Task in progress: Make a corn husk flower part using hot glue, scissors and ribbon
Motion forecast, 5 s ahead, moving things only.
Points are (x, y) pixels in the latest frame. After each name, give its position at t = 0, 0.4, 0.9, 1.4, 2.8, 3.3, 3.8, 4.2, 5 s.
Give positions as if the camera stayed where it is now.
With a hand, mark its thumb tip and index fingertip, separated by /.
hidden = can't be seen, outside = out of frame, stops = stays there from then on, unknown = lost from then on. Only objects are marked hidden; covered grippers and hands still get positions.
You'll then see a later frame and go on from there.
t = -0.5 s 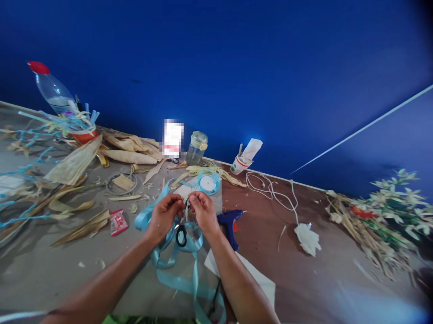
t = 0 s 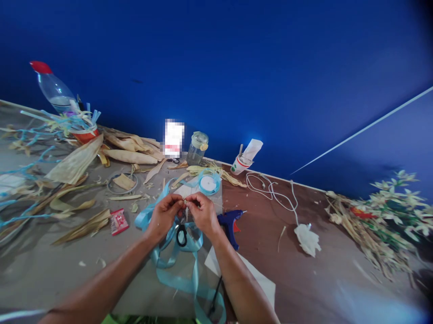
blue hot glue gun: (229, 224) (229, 224) (229, 224) (225, 222) (218, 209) (198, 218) (196, 219) (195, 219) (186, 226)
right hand: (189, 202)/(185, 202) (194, 202)/(192, 203) (191, 207)/(185, 208) (224, 216)/(225, 212) (212, 223)/(214, 211) (193, 230)/(193, 225) (191, 230)/(194, 225) (191, 228)/(193, 222) (186, 235)/(188, 230)

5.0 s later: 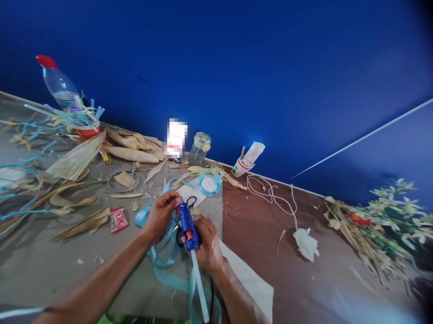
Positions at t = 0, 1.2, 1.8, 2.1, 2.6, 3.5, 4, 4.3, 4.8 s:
blue hot glue gun: (188, 227) (200, 221) (204, 219) (219, 212) (219, 210) (219, 212) (203, 221) stops
thin husk flower stem: (181, 198) (185, 201) (186, 201) (191, 207) (196, 212) (194, 211) (185, 200) stops
left hand: (183, 198)/(181, 199) (186, 200)/(183, 199) (184, 201)/(185, 197) (189, 207)/(189, 202) (195, 214)/(196, 212) (194, 213)/(195, 211) (184, 200)/(185, 197) stops
right hand: (187, 236)/(189, 231) (193, 233)/(194, 223) (195, 231)/(197, 222) (208, 219)/(206, 215) (208, 218)/(205, 211) (205, 219)/(203, 209) (194, 229)/(194, 218) (193, 229)/(192, 217) (191, 230)/(190, 219)

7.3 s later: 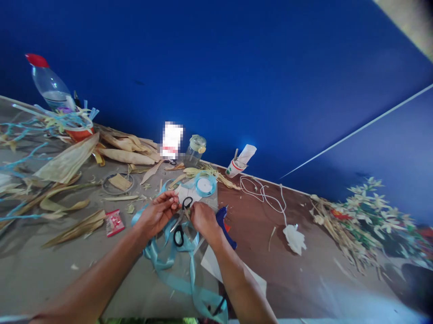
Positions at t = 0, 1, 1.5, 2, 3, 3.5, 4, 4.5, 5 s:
thin husk flower stem: (178, 198) (179, 202) (180, 202) (182, 203) (184, 203) stops
narrow corn husk strip: (190, 211) (183, 201) (182, 203) (185, 205) (187, 203) (187, 202) (188, 198) stops
left hand: (176, 199)/(176, 194) (176, 200)/(175, 194) (176, 200)/(176, 194) (178, 201)/(178, 195) (180, 203)/(181, 198) (183, 205)/(183, 201) (184, 206)/(184, 202) (187, 207)/(184, 206) (189, 209)/(184, 208)
right hand: (194, 209)/(193, 210) (183, 203)/(186, 206) (182, 204)/(186, 207) (185, 200)/(184, 204) (193, 202)/(191, 197) (188, 202)/(188, 199) (185, 202)/(186, 202) (186, 204)/(187, 204) (186, 204)/(187, 205)

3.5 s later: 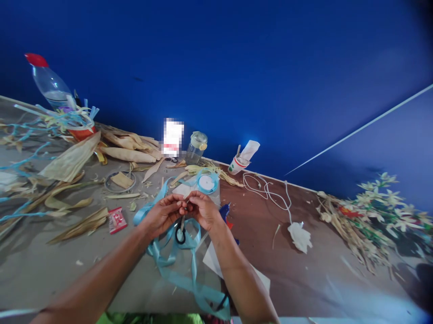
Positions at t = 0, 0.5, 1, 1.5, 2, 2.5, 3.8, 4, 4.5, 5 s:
narrow corn husk strip: (187, 200) (188, 195) (188, 196) (189, 197) (189, 197) (187, 200) (188, 203) (187, 204) (185, 197) (190, 209)
left hand: (183, 203)/(184, 199) (184, 204)/(184, 200) (187, 205)/(184, 204) (190, 207)/(184, 206) (188, 205)/(183, 202) (190, 206)/(188, 206) (186, 201)/(184, 202) stops

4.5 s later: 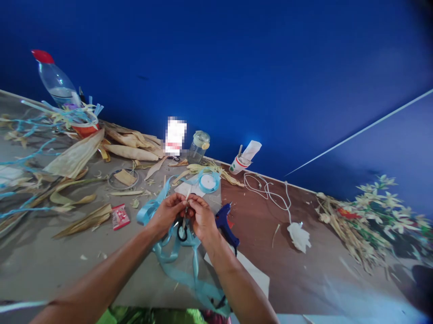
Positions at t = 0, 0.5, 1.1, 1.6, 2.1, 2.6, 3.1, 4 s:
narrow corn husk strip: (188, 195) (193, 207) (191, 204) (190, 204) (189, 204) (190, 204) stops
right hand: (188, 201)/(188, 198) (198, 197)/(197, 193) (193, 199)/(194, 201) (191, 200)/(191, 203) (191, 201)/(191, 203) (192, 205)/(189, 204) (194, 201)/(193, 209) (194, 204)/(192, 206)

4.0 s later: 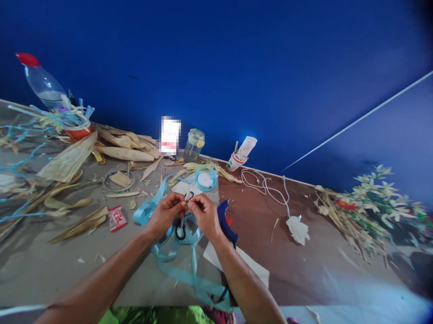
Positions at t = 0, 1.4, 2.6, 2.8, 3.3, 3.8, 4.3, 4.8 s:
left hand: (188, 202)/(185, 202) (190, 202)/(187, 206) (189, 207)/(188, 207) (190, 208)/(189, 207) (192, 208)/(192, 205) stops

